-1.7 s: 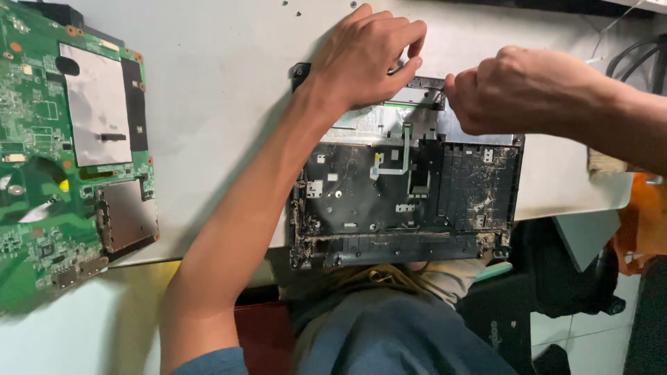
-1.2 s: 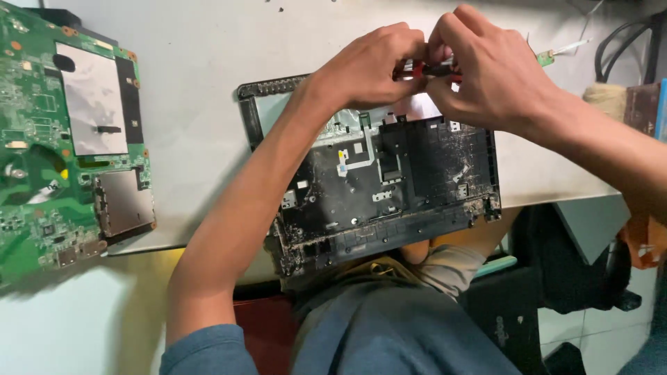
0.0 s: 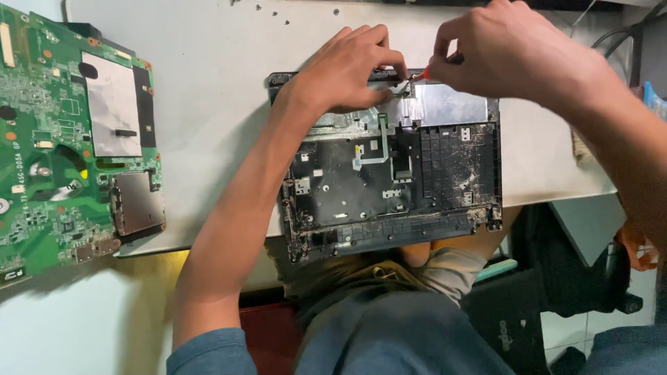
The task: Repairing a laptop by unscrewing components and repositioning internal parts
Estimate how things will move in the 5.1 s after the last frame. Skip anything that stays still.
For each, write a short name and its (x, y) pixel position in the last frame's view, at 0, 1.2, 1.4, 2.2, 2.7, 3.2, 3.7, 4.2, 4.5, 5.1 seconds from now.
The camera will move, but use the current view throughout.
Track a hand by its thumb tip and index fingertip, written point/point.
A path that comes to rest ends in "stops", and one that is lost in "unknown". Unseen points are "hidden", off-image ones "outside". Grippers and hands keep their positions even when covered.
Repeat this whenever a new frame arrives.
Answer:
orange and black screwdriver: (436, 70) (428, 76) (428, 77) (429, 79) (427, 80) (428, 75) (450, 69) (475, 62) (579, 26) (507, 58)
silver screwdriver bit: (410, 80) (410, 83) (406, 85) (410, 84) (412, 83) (412, 75) (413, 67) (414, 59) (389, 49) (389, 49)
left hand: (390, 96)/(402, 77) (391, 93)/(401, 79) (390, 97)/(400, 79) (400, 66)/(420, 60) (391, 63)/(410, 63) (391, 65)/(408, 64) (389, 63)/(404, 62) (428, 66)/(420, 65) (396, 10)/(382, 20) outside
right hand: (436, 64)/(449, 64) (449, 81)/(454, 69) (432, 62)/(444, 71) (418, 75)/(453, 84) (438, 75)/(464, 67) (419, 76)/(446, 80) (406, 79)/(429, 67) (449, 62)/(452, 51) (556, 16)/(553, 21) (499, 39)/(495, 47)

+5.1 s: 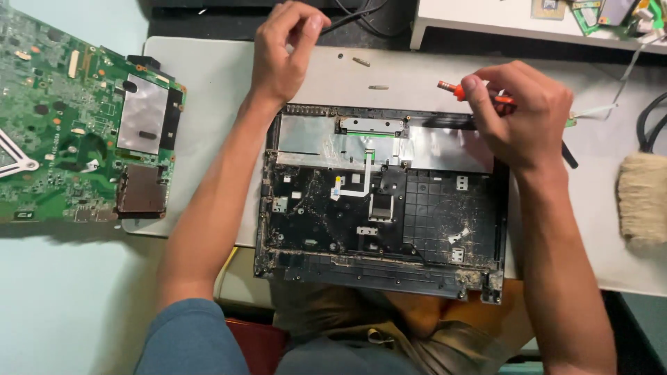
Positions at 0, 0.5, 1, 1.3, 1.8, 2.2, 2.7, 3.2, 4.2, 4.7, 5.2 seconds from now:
orange and black screwdriver: (482, 97) (475, 91) outside outside outside outside hidden hidden (539, 120) (525, 123) (516, 121)
left hand: (321, 21)/(330, 34) (318, 28)/(322, 45) (317, 23)/(320, 44) (320, 26)/(323, 44) (327, 32)/(327, 51) (327, 33)/(326, 52) (329, 32)/(326, 52) (318, 26)/(323, 43) (338, 169)/(330, 131) (288, 38)/(295, 33) (324, 45)/(331, 38)
right hand: (468, 78)/(471, 87) (459, 88)/(464, 80) outside outside (549, 2)/outside (500, 6)/outside unknown

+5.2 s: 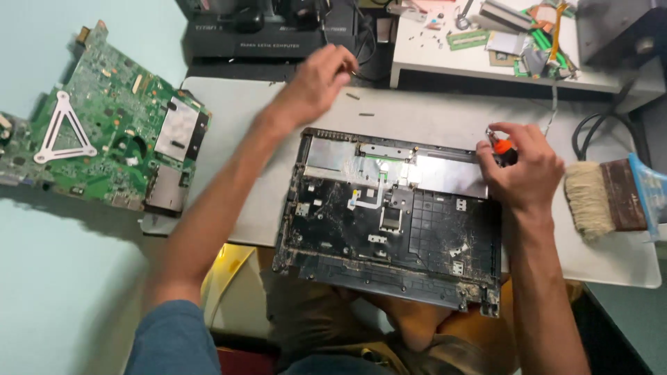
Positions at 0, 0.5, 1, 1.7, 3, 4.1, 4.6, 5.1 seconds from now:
orange and black screwdriver: (504, 149) (415, 106) (427, 115) (469, 111) (434, 134) (422, 135) (433, 145) (436, 134)
silver screwdriver bit: hidden (384, 95) (386, 104) (412, 122) (411, 154) hidden hidden (414, 154)
left hand: (348, 77)/(354, 73) (385, 102)/(382, 97) (386, 105)/(389, 99) (387, 104)/(386, 105) (390, 116)/(387, 120) (416, 150)/(425, 136) (418, 138)/(432, 131) (391, 132)/(405, 130)
right hand: (484, 142)/(490, 129) (409, 111)/(403, 91) (426, 119)/(412, 105) (446, 104)/(457, 109) (418, 151)/(444, 145) (423, 111)/(430, 117) (439, 130)/(472, 153) (422, 143)/(433, 138)

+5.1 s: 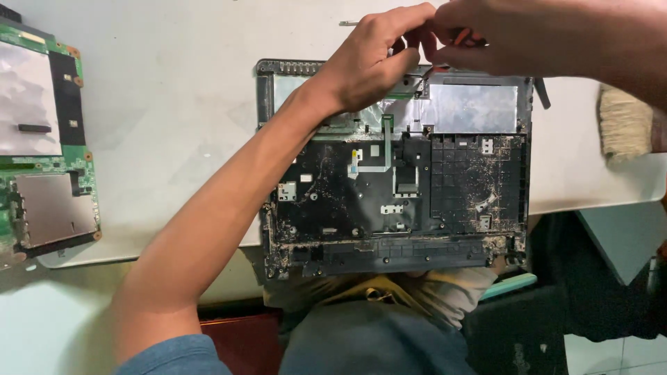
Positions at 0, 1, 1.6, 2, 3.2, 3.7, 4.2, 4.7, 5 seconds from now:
orange and black screwdriver: (459, 44) (455, 68) (469, 60) (479, 55) (463, 51) (465, 54) (468, 57) (470, 41) (475, 39)
left hand: (416, 56)/(438, 51) (429, 69)/(443, 46) (431, 77)/(444, 57) (444, 87)/(444, 77) (413, 46)/(434, 48) (416, 39)/(444, 33) (408, 49)/(442, 43) (411, 51)/(442, 38) (411, 47)/(441, 37)
right hand: (439, 59)/(451, 50) (452, 76)/(468, 75) (438, 66)/(455, 58) (464, 66)/(523, 92) (462, 66)/(437, 46) unknown

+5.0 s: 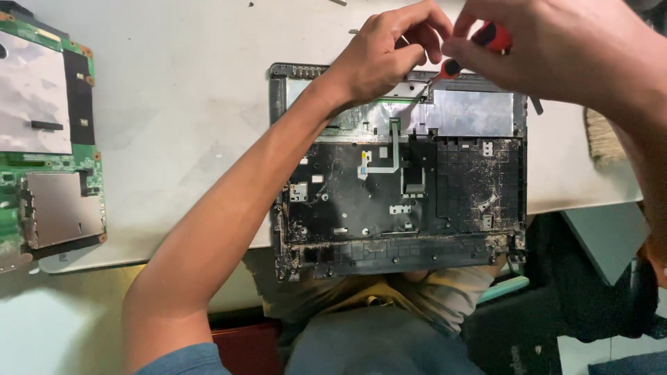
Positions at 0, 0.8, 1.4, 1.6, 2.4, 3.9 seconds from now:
orange and black screwdriver: (476, 48) (486, 30) (492, 17) (515, 24) (488, 43) (446, 85)
silver screwdriver bit: (429, 82) (423, 58) (418, 40) (445, 63) (430, 89) (425, 95)
left hand: (420, 54)/(448, 45) (418, 19)/(423, 8) (417, 42)/(421, 36) (407, 38)/(414, 23) (415, 35)/(408, 33) (400, 88)/(411, 85)

